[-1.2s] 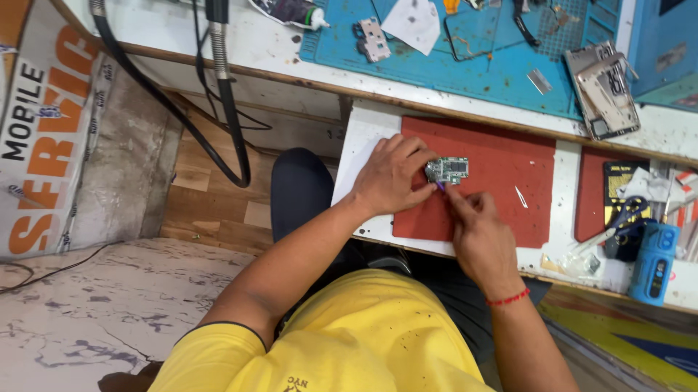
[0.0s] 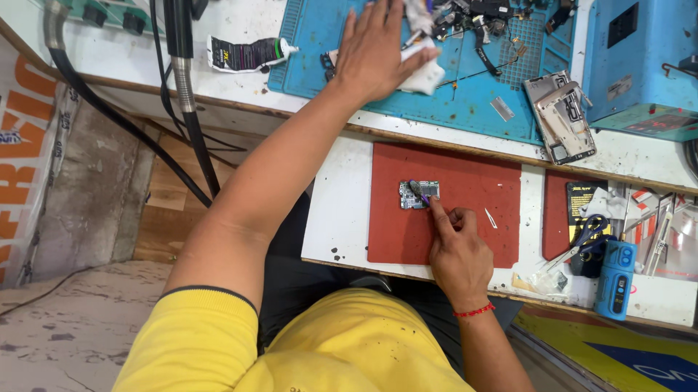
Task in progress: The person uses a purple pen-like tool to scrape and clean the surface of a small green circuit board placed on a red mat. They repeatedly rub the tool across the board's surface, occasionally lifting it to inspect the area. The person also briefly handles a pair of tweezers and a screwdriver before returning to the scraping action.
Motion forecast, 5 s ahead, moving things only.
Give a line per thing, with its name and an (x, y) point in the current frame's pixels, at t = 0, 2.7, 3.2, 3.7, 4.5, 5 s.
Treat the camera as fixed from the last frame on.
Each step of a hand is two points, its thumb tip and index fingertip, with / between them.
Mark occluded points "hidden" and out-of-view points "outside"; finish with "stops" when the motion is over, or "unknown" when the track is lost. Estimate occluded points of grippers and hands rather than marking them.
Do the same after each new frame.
purple toothbrush: (433, 207) (425, 207) (426, 208) (431, 205) (320, 207) (287, 241)
right hand: (439, 225)/(433, 200) (439, 231)/(428, 198) (440, 234)/(429, 199) (439, 229)/(433, 196) (439, 265)/(459, 251) (581, 304)/(591, 293)

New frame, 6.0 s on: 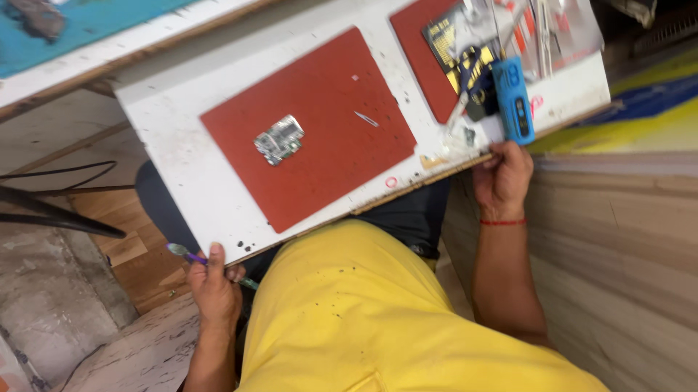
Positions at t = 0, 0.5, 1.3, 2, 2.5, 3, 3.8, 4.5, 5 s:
purple toothbrush: (214, 267) (201, 256) (141, 262) (139, 251) (161, 250) (172, 241) (225, 219) (266, 251) (266, 223)
blue electric rotary tool: (513, 101) (513, 101) (616, 66) (506, 113) stops
metal tweezers: hidden hidden (523, 75) (523, 75) (542, 68) (548, 44) (472, 135) (415, 204) (338, 174)
white pull-out tray: (376, 107) (374, 94) (373, 87) stops
left hand: (215, 246)/(224, 249) (200, 232)/(212, 237) (136, 238)/(139, 242) (160, 225)/(156, 235) (185, 227)/(179, 233) (196, 218)/(191, 223) (248, 207)/(239, 204) (307, 224)/(287, 196) (301, 205)/(310, 205)
right hand: (500, 145)/(503, 154) (500, 133)/(504, 132) (587, 100)/(629, 65) (534, 91)/(529, 77) (539, 81)/(543, 76) (562, 35)/(562, 23) (489, 328)/(484, 319) (459, 215)/(453, 197) (352, 167)/(362, 120)

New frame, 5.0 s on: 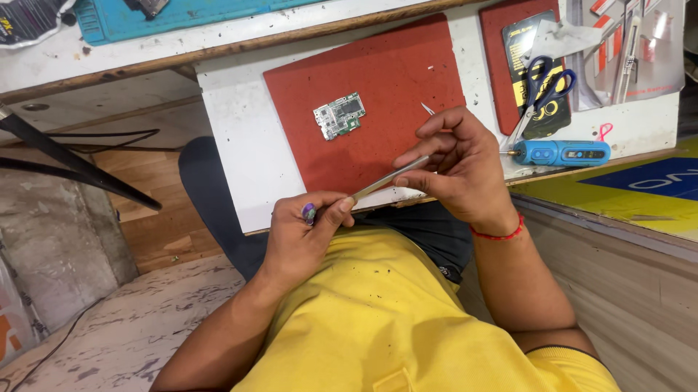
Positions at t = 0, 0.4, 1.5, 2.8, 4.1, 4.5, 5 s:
purple toothbrush: (310, 216) (312, 219) (263, 159) (263, 182) (265, 211) (240, 192) (269, 178)
metal tweezers: (387, 180) (383, 177) (520, 107) hidden (495, 99) stops
metal tweezers: hidden hidden hidden hidden (351, 119) (523, 228) (523, 330)
left hand: (347, 204)/(352, 206) (350, 211)/(356, 215) (296, 162)/(273, 139) (300, 172)/(283, 159) (287, 206)/(279, 186) (274, 178)/(256, 169) (294, 161)/(279, 156)
right hand: (404, 175)/(422, 133) (399, 170)/(412, 133) (549, 91)/(552, 80) outside (394, 148)/(390, 146) (575, 235)/(584, 241) (518, 307)/(526, 303)

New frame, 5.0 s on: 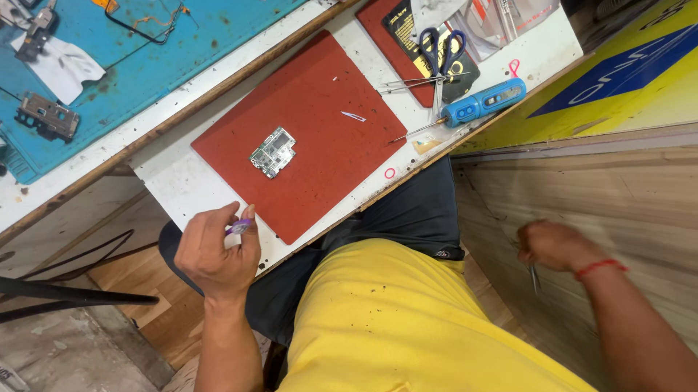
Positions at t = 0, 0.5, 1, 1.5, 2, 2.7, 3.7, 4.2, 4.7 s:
purple toothbrush: (232, 230) (226, 231) (233, 231) (244, 259) (315, 164) (305, 159) (306, 142) (312, 152) (299, 171)
left hand: (251, 206)/(235, 207) (254, 207)/(243, 202) (264, 210)/(251, 200) (258, 236)/(269, 228) (276, 185)/(238, 158) (277, 177)/(242, 157) (278, 179)/(246, 161) stops
right hand: (521, 257)/(528, 250) (528, 327)/(536, 329) (534, 327)/(544, 333) (451, 233)/(454, 231) (325, 177)/(305, 146) (329, 166)/(291, 149) (327, 153)/(293, 131) (332, 162)/(293, 139) (324, 177)/(282, 160)

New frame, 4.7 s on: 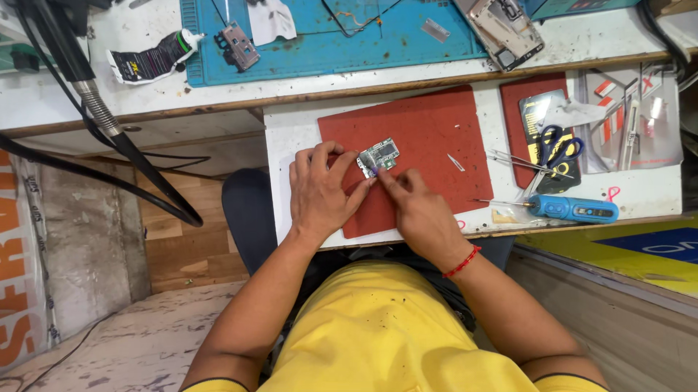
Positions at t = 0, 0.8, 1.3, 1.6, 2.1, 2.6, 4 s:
purple toothbrush: (388, 185) (408, 163) (405, 166) (398, 176) (412, 161) (404, 177) (390, 192)
small green circuit board: (377, 158) (376, 158) (373, 161) (378, 157) (375, 163) (373, 160) (357, 164)
left hand: (368, 185)/(355, 156) (371, 186)/(353, 158) (369, 184)/(354, 157) (368, 185)/(355, 156) (370, 188)/(352, 160) (367, 186)/(351, 158) (356, 191)/(337, 166)
right hand: (405, 201)/(380, 171) (420, 180)/(404, 149) (419, 186)/(396, 152) (412, 193)/(387, 162) (421, 177)/(405, 148) (418, 199)/(393, 165) (415, 217)/(381, 180)

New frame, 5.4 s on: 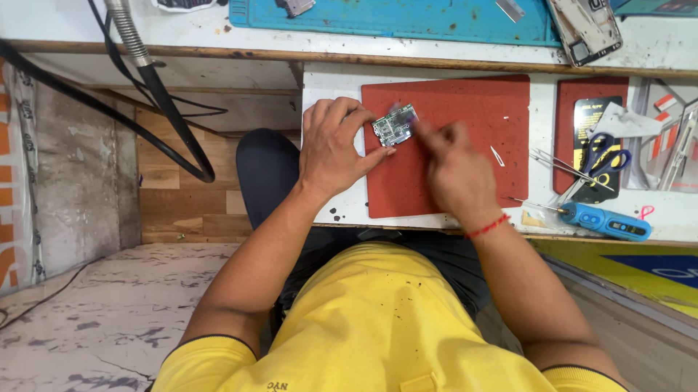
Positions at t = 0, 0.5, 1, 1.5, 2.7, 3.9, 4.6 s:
purple toothbrush: (424, 135) (427, 133) (410, 151) (419, 146) (422, 137) (389, 169) (357, 145)
small green circuit board: (395, 125) (394, 124) (394, 122) (397, 123) (391, 128) (389, 124) (384, 116)
left hand: (387, 152)/(373, 120) (389, 152)/(374, 124) (386, 148)/(371, 120) (386, 151)/(372, 122) (385, 153)/(371, 125) (367, 183)/(373, 181) (348, 154)/(355, 136)
right hand: (437, 150)/(417, 125) (441, 152)/(421, 119) (424, 170)/(404, 135) (432, 163)/(410, 131) (434, 162)/(418, 121) (400, 171)/(396, 155) (389, 136)/(399, 106)

